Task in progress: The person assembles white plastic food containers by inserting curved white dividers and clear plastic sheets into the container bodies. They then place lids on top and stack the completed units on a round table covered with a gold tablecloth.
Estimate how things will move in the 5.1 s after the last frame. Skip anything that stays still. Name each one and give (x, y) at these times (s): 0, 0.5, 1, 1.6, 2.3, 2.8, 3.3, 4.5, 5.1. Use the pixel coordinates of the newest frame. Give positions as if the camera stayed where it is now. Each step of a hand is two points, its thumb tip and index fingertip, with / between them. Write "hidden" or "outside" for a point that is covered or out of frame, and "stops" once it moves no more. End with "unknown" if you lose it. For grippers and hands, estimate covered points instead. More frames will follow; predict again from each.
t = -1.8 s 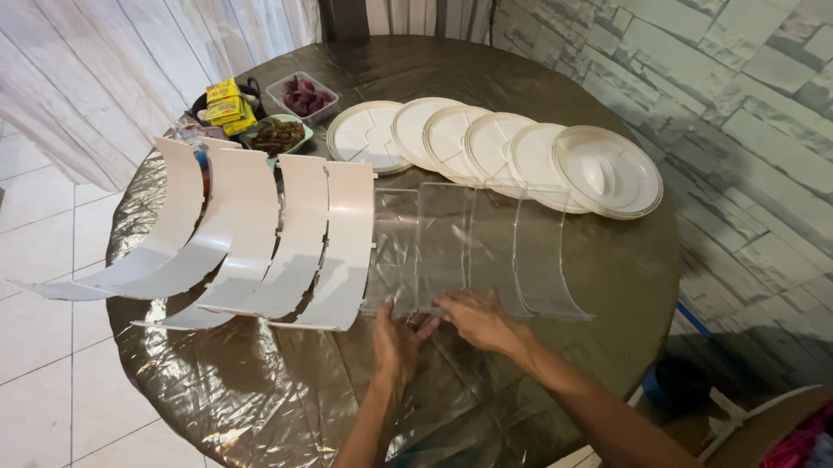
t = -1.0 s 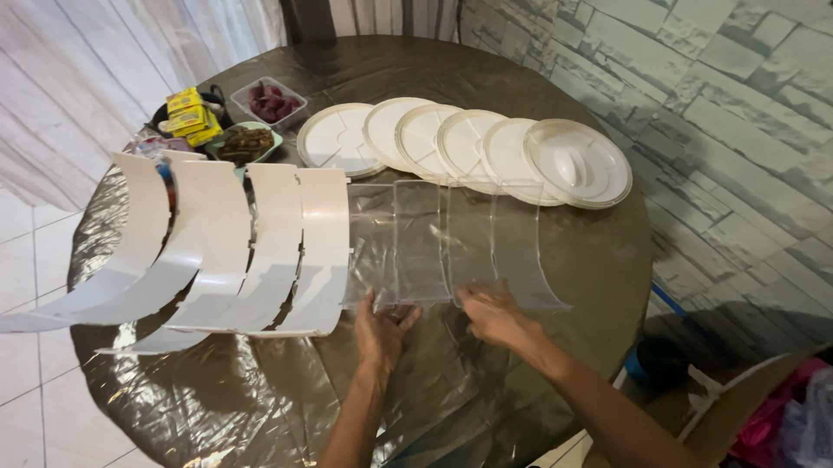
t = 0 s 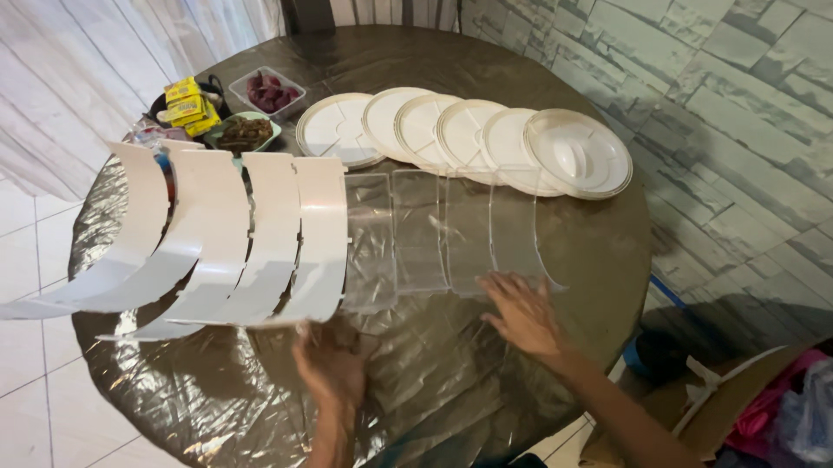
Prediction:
curved white divider panel: (321, 241) (317, 242) (324, 229) (320, 222) stops
curved clear plastic sheet: (517, 231) (513, 235) (518, 224) (518, 219) (514, 214) (514, 214) (514, 214) (502, 210) (508, 206)
curved clear plastic sheet: (469, 234) (469, 234) (464, 225) (460, 212) (460, 212) (460, 212) (460, 212) (455, 206) (455, 198)
curved clear plastic sheet: (419, 234) (419, 234) (419, 234) (419, 234) (413, 222) (407, 209) (408, 202) stops
curved clear plastic sheet: (370, 242) (370, 242) (370, 242) (370, 242) (368, 225) (362, 213) (365, 204) stops
left hand: (305, 329)/(322, 314) (266, 304)/(298, 291) (286, 285)/(311, 278) (322, 281)/(333, 276) (375, 275)/(384, 271) (373, 255)/(386, 251) (407, 255)/(408, 264) (452, 248)/(460, 246) (415, 256)/(414, 258)
right hand: (487, 316)/(485, 276) (485, 299)/(476, 292) (483, 282)/(476, 275) (475, 284)/(474, 254) (441, 280)/(422, 269) (447, 261)/(420, 251) (513, 251)/(524, 230) (512, 258)/(514, 248) (525, 243)/(520, 249)

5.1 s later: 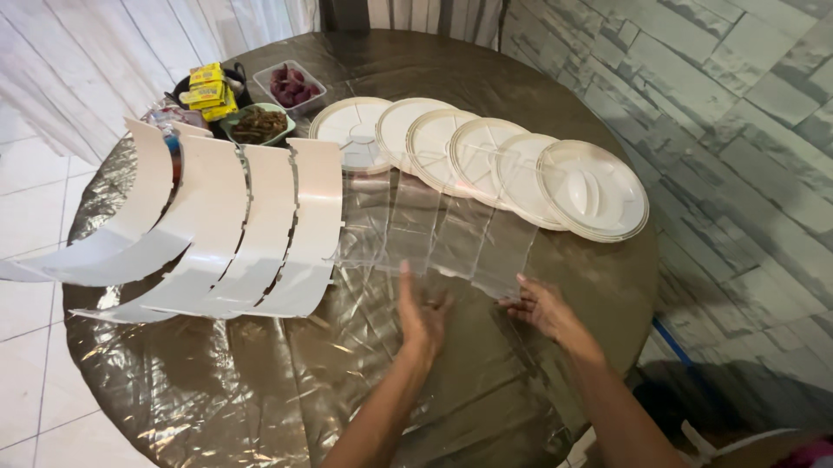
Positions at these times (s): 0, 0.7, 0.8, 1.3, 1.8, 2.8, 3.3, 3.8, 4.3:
round white ribbed container base: (354, 134) (354, 134) (354, 134) (354, 134) (373, 145) (373, 146) (345, 107) (300, 34) (384, 144)
left hand: (405, 276)/(406, 276) (428, 298)/(437, 304) (417, 295)/(429, 298) (309, 128)/(303, 135) (328, 152)/(328, 155) (332, 148)/(331, 150) (313, 91)/(314, 97) (261, 41)/(247, 45) (249, 155)/(258, 137)
right hand: (521, 277)/(516, 282) (536, 281)/(526, 287) (535, 285)/(525, 290) (522, 278)/(531, 277) (390, 150)/(389, 142) (413, 164)/(413, 165) (413, 160)/(417, 162) (390, 118)/(403, 105) (436, 110)/(447, 91)

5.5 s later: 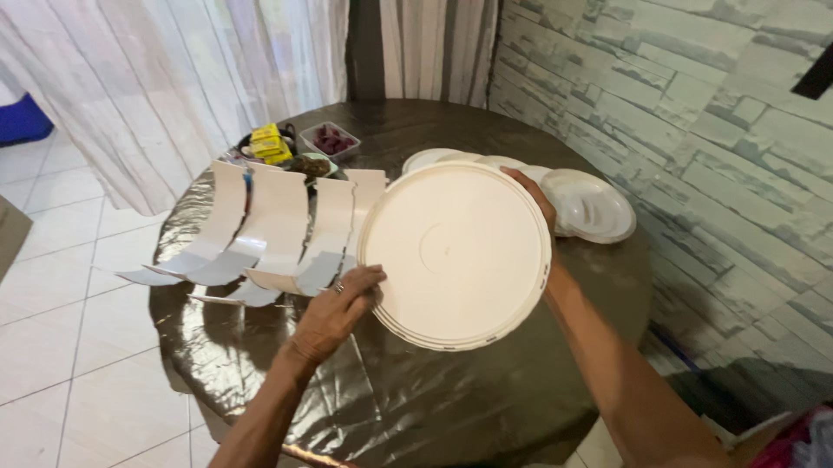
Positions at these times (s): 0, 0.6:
left hand: (367, 301)/(375, 289) (358, 296)/(359, 270)
right hand: (506, 200)/(495, 189) (491, 274)/(492, 272)

